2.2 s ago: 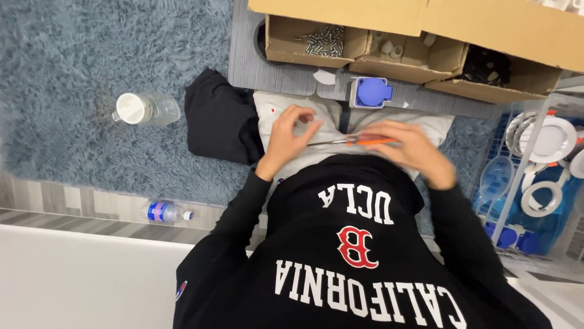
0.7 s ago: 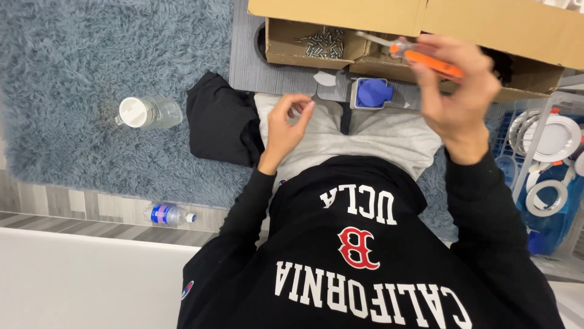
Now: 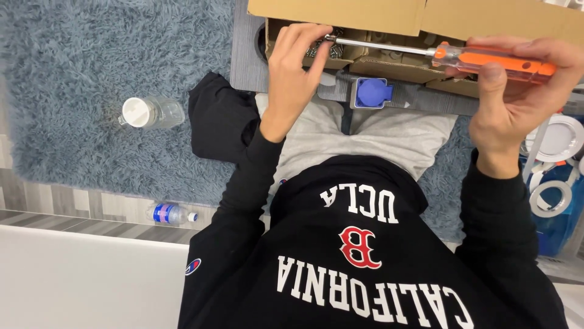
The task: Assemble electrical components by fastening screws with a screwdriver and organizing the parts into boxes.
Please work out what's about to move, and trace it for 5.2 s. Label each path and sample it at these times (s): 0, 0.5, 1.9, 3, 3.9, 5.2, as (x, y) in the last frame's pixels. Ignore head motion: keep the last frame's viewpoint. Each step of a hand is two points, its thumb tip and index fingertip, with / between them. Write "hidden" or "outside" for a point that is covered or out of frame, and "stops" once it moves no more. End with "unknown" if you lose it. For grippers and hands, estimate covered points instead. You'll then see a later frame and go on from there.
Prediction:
orange-handled screwdriver: (445, 55) (457, 55) (445, 47) (429, 42) (422, 45) (421, 54)
small metal screw: (329, 37) (335, 36) (395, 78) (391, 86) stops
left hand: (327, 42)/(330, 29) (329, 40)/(334, 28) (384, 110)/(378, 80) (380, 110)/(376, 80) stops
right hand: (493, 58)/(525, 52) (509, 58)/(539, 49) (456, 28)/(476, 19) (435, 52)/outside (435, 48)/outside (397, 45)/outside

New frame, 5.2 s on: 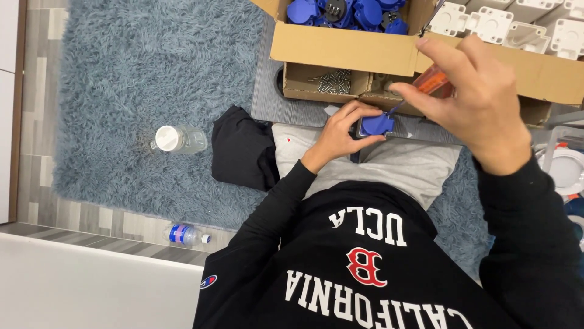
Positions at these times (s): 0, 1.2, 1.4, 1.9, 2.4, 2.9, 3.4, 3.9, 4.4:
orange-handled screwdriver: (416, 90) (415, 100) (415, 91) (417, 92) (420, 94) (416, 100) (408, 99) (410, 99) (377, 86)
right hand: (396, 83)/(428, 44) (438, 97)/(412, 66) (419, 94)/(421, 57) (426, 95)/(419, 50) (398, 87)/(429, 58) (425, 105)/(415, 69) (417, 100)/(404, 74) (411, 106)/(431, 63) (389, 101)/(394, 81)

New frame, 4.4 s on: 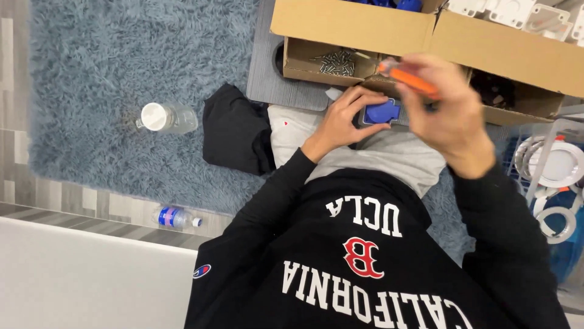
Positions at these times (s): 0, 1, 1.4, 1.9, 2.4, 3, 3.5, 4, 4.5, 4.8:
orange-handled screwdriver: (389, 69) (454, 90) (470, 98) (479, 102) (485, 105) (486, 107) (486, 108) (484, 109) (487, 109) (494, 110)
small metal screw: hidden (345, 69) (356, 82) (361, 88) (366, 88) (363, 92) (362, 94) (364, 96) (368, 102) (399, 125)
left hand: (389, 128)/(385, 99) (359, 103)/(356, 86) (352, 88)/(353, 78) (356, 93)/(356, 86) (355, 94)/(362, 89) (356, 97)/(357, 90) (359, 100)/(353, 93) (357, 101)/(350, 96) (363, 108)/(356, 105) (387, 129)/(384, 110)
right hand: (401, 87)/(409, 65) (498, 100)/(539, 98) (520, 104)/(558, 99) (530, 109)/(576, 104) (536, 113)/(583, 106) (541, 115)/outside (541, 113)/outside (535, 116)/(583, 108) (536, 112)/outside (546, 104)/(547, 90)

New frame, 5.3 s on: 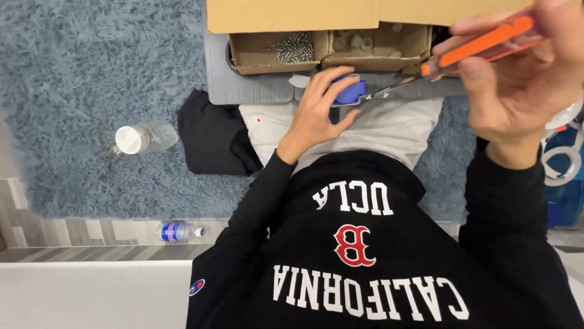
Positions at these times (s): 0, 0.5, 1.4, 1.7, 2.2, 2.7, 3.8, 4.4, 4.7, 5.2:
orange-handled screwdriver: (434, 68) (394, 74) (384, 96) (387, 87) (382, 87) (389, 74) (383, 94) (388, 89) (388, 92) (385, 83)
small metal screw: (367, 97) (359, 98) (353, 109) (356, 105) (353, 109) (358, 104) (355, 111) (357, 107) stops
right hand: (470, 54)/(540, 1) (416, 79)/(439, 24) (412, 99)/(395, 49) (376, 86)/(403, 41) (406, 84)/(384, 42) (356, 79)/(400, 31) (402, 99)/(378, 47) (383, 89)/(390, 38) (408, 104)/(391, 45) (363, 103)/(391, 31)

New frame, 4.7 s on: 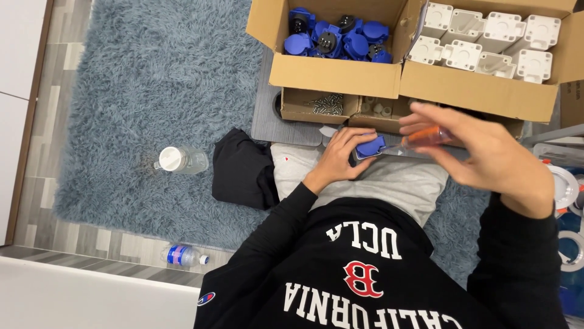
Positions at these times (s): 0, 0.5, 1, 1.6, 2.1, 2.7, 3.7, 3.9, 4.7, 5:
orange-handled screwdriver: (408, 141) (405, 136) (403, 139) (400, 138) (401, 139) (423, 121) (359, 107) (366, 108) (443, 151) (444, 154)
left hand: (375, 158)/(375, 136) (375, 158)/(376, 136) (375, 158)/(375, 136) (375, 158)/(375, 136) (376, 158)/(375, 136) (376, 159)/(374, 136) (375, 156)/(373, 138) (376, 156)/(375, 135) (340, 134)/(351, 123) (352, 139)/(361, 131)
right hand: (423, 153)/(412, 107) (386, 149)/(412, 100) (400, 145)/(410, 111) (411, 143)/(409, 114) (404, 153)/(423, 117) (453, 128)/(499, 106) (366, 117)/(374, 117) (375, 121)/(380, 119) (478, 157)/(504, 156) (481, 159)/(507, 158)

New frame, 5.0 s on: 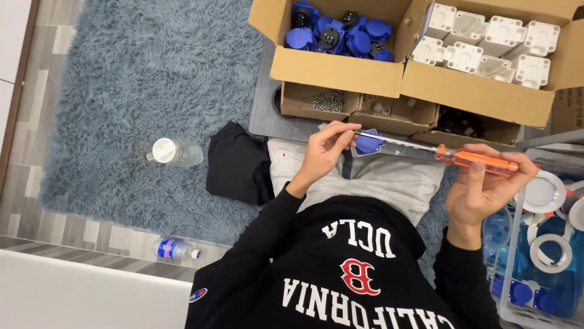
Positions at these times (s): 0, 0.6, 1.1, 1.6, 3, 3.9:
orange-handled screwdriver: (443, 153) (445, 155) (440, 156) (382, 166) (373, 136) hidden
left hand: (351, 134)/(360, 127) (341, 128)/(343, 131) (346, 132)/(347, 136) (376, 190)/(376, 151) (385, 139)/(393, 123) (382, 142)/(409, 126)
right hand: (479, 159)/(504, 159) (482, 162)/(506, 158) (477, 165)/(500, 162) (404, 169)/(406, 156) (366, 154)/(377, 145) (360, 156)/(375, 144)

